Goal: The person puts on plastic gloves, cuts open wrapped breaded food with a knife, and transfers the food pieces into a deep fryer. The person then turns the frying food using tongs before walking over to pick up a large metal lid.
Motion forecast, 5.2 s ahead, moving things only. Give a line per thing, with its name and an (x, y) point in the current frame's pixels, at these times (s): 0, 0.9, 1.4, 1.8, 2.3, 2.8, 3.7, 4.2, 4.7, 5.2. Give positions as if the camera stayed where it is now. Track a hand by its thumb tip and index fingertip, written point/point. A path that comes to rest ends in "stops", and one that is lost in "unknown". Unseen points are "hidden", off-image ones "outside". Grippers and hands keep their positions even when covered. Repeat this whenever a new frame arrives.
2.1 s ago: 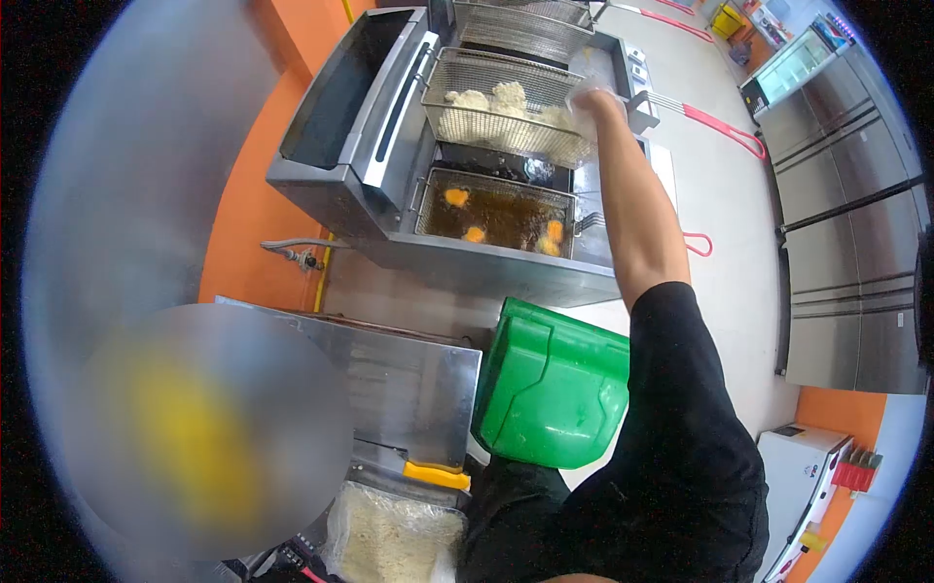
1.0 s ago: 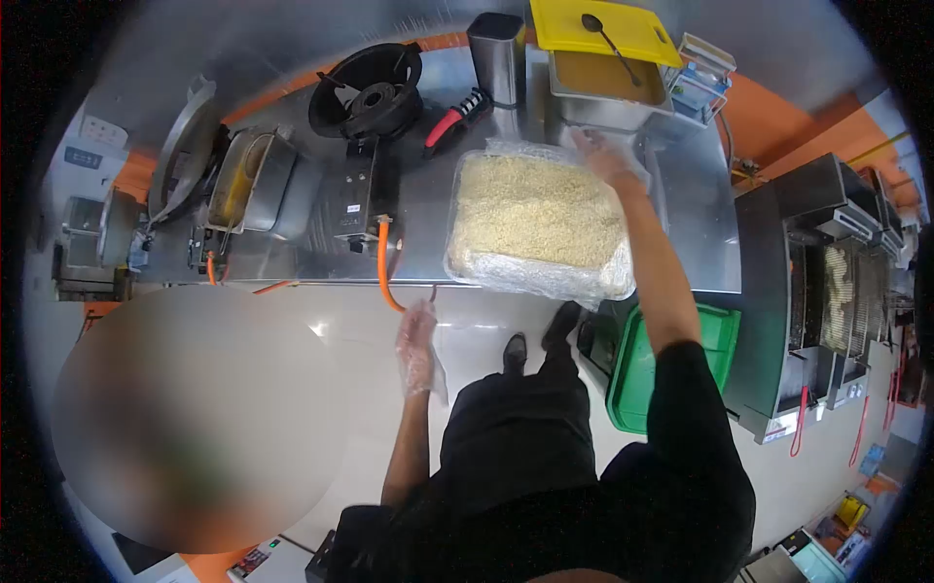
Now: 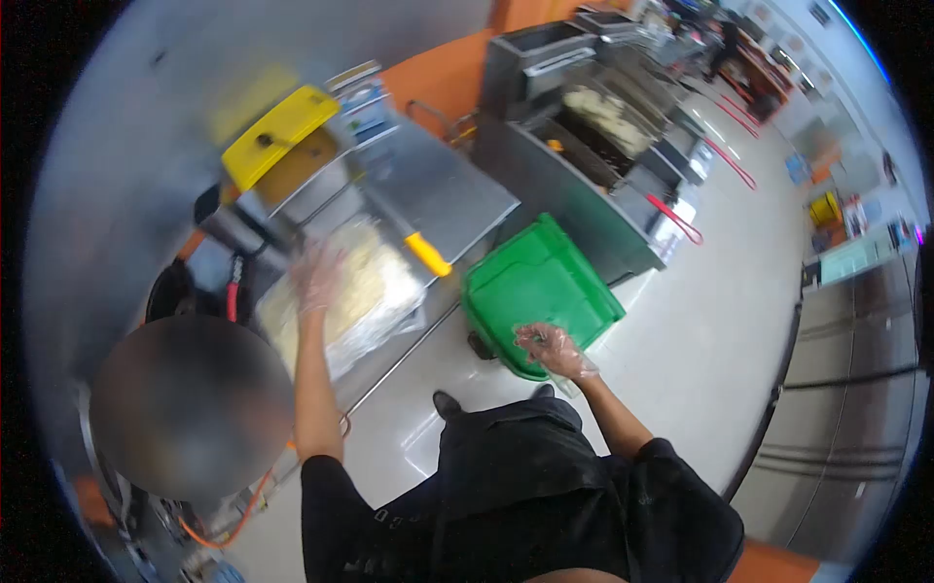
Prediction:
red-handled wire fryer basket of pale breaded food: (610, 120) (610, 120) (622, 116) (631, 109) (624, 125) (607, 138) (600, 140) stops
long black tongs: hidden hidden hidden hidden (719, 90) (719, 90) hidden hidden (670, 72) (743, 75)
left hand: (340, 261)/(327, 250) (559, 411)/(550, 411) (617, 376)/(612, 367) (642, 368)/(636, 369) (674, 361)/(666, 359) (681, 355)/(672, 359) (663, 350)/(655, 357) (648, 346)/(640, 354) (685, 343)/(680, 347) (720, 256)/(714, 262)
right hand: (524, 339)/(521, 330) (738, 168)/(744, 147) (722, 147)/(718, 153) (734, 141)/(724, 141) (721, 169)/(714, 165) (697, 177)/(691, 173) (682, 173)/(680, 175) (703, 78)/(699, 73) (679, 83)/(679, 83) (743, 80)/(740, 81)

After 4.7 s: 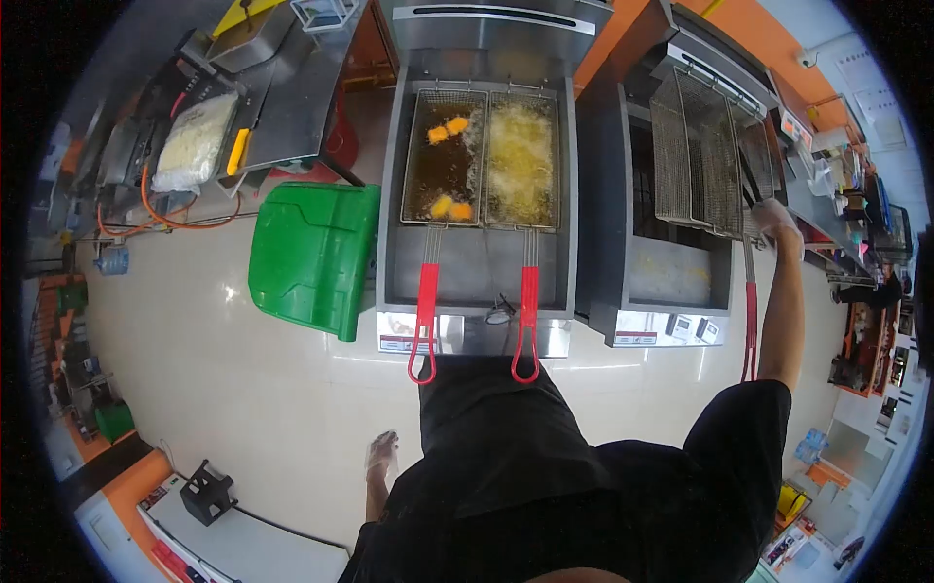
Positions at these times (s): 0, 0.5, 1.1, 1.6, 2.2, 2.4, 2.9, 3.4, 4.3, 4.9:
long black tongs: (753, 187) (836, 297) (812, 459) (805, 438) (790, 430) (786, 431) (781, 430) (782, 428) (785, 435) (736, 376)
left hand: (393, 433)/(395, 430) (411, 423)/(411, 418) (668, 361)/(677, 338) (684, 353)/(688, 337) (690, 345)/(687, 337) (689, 344)/(685, 337) (687, 342)/(684, 338) (686, 343)/(683, 339) (690, 344)/(682, 341) (612, 386)/(612, 361)
right hand: (757, 218)/(759, 220) (830, 308)/(826, 303) (789, 479)/(794, 462) (788, 461)/(787, 443) (783, 449)/(779, 435) (781, 448)/(777, 436) (777, 448)/(772, 436) (778, 446)/(773, 433) (776, 456)/(772, 443) (735, 455)/(731, 406)

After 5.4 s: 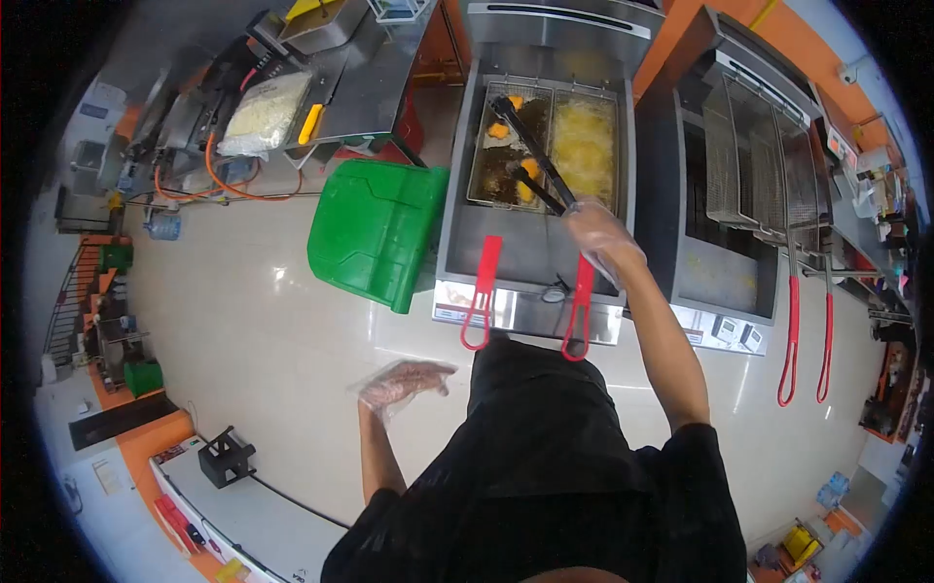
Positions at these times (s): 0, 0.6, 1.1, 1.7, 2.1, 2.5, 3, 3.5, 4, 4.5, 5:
long black tongs: (539, 160) (521, 151) (503, 162) (493, 156) (500, 157) (511, 162) (510, 162) (505, 166) (529, 123) (535, 119) (513, 103)
left hand: (441, 382)/(453, 372) (426, 392)/(433, 392) (412, 368)/(419, 368) (418, 369)/(424, 367) (415, 363)/(422, 362) stops
right hand: (573, 224)/(577, 223) (541, 203)/(544, 199) (540, 211)/(548, 209) (531, 203)/(542, 209) (546, 203)/(554, 205) (561, 198)/(571, 199) (559, 199)/(570, 204) (557, 203)/(569, 205) (550, 184)/(559, 194) (554, 170)/(562, 176) (540, 148)/(553, 154)

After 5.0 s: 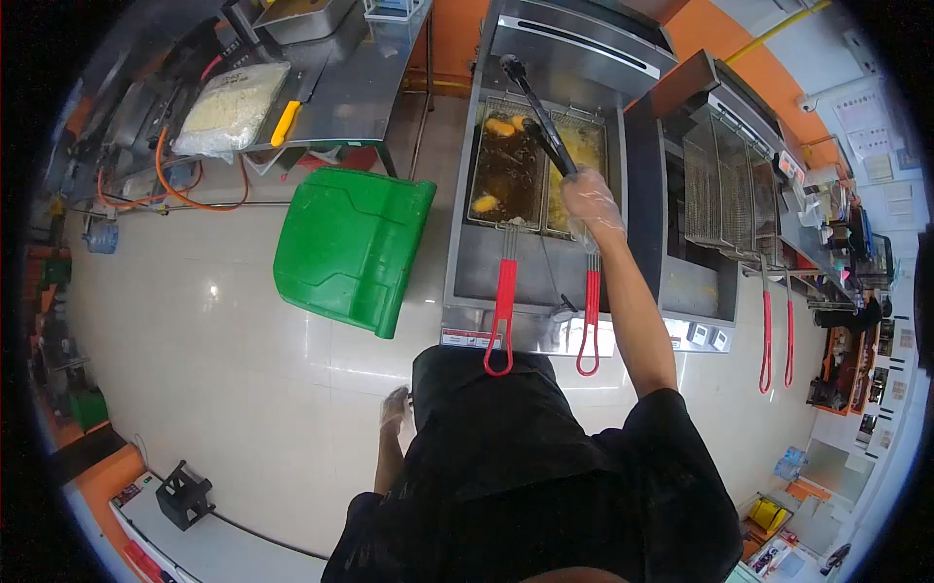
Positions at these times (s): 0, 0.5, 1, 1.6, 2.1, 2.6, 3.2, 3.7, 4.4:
long black tongs: (543, 128) (550, 134) (554, 132) (526, 135) (553, 135) (534, 134) (516, 129) (540, 125) (555, 140)
right hand: (568, 178)/(574, 183) (565, 170)/(567, 178) (573, 175)/(577, 179) (564, 179)/(569, 183) (563, 185)/(566, 191) (557, 189)/(564, 195) (540, 169)/(548, 175) (560, 176)/(569, 181) (570, 198)/(570, 202)

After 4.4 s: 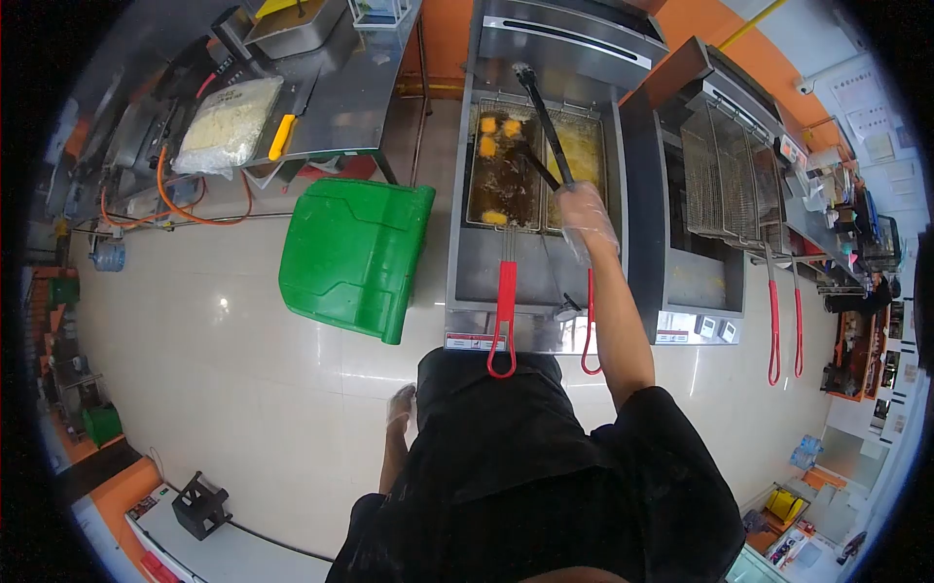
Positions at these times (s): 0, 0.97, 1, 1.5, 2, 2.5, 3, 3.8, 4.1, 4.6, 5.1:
long black tongs: (547, 138) (541, 169) (538, 172) (541, 176) (534, 164) (513, 178) (540, 176) (528, 205) (532, 200) (534, 195) (535, 209)
right hand: (566, 196)/(567, 200) (564, 219)/(569, 223) (562, 220)/(568, 224) (585, 229)/(589, 228) (576, 216)/(582, 223) (552, 212)/(563, 218) (566, 200)/(582, 231) (555, 230)/(566, 233) (555, 214)/(568, 231) (561, 208)/(575, 231) (572, 225)/(588, 239)

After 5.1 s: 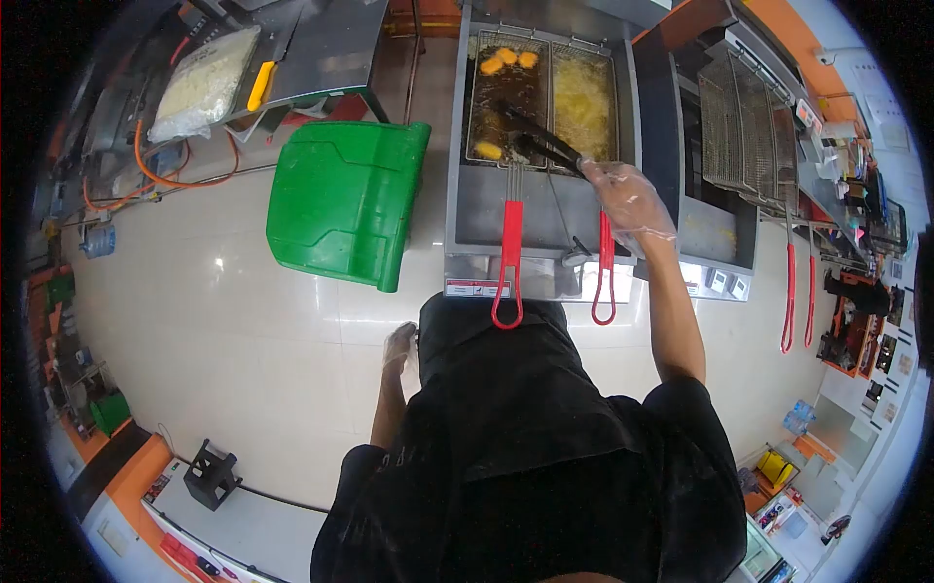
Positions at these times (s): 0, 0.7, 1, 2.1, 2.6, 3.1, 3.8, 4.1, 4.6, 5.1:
long black tongs: (546, 144) (542, 145) (533, 141) (540, 149) (543, 148) (542, 139) (581, 193) (590, 197) (755, 178) (815, 191)
left hand: (415, 328)/(416, 323) (415, 332)/(422, 328) (416, 330)/(423, 328) (413, 330)/(416, 325) (415, 335)/(418, 331) (416, 339)/(418, 335) (423, 331)/(421, 327) (428, 330)/(428, 325) (457, 344)/(456, 342) (524, 352)/(517, 341)
right hand: (588, 164)/(604, 179) (592, 171)/(600, 172) (590, 172)/(599, 172) (591, 176)/(599, 175) (591, 170)/(602, 174) (579, 149)/(597, 175) (606, 221)/(611, 215) (613, 226)/(614, 220) (771, 234)/(764, 219) (815, 212)/(815, 206)

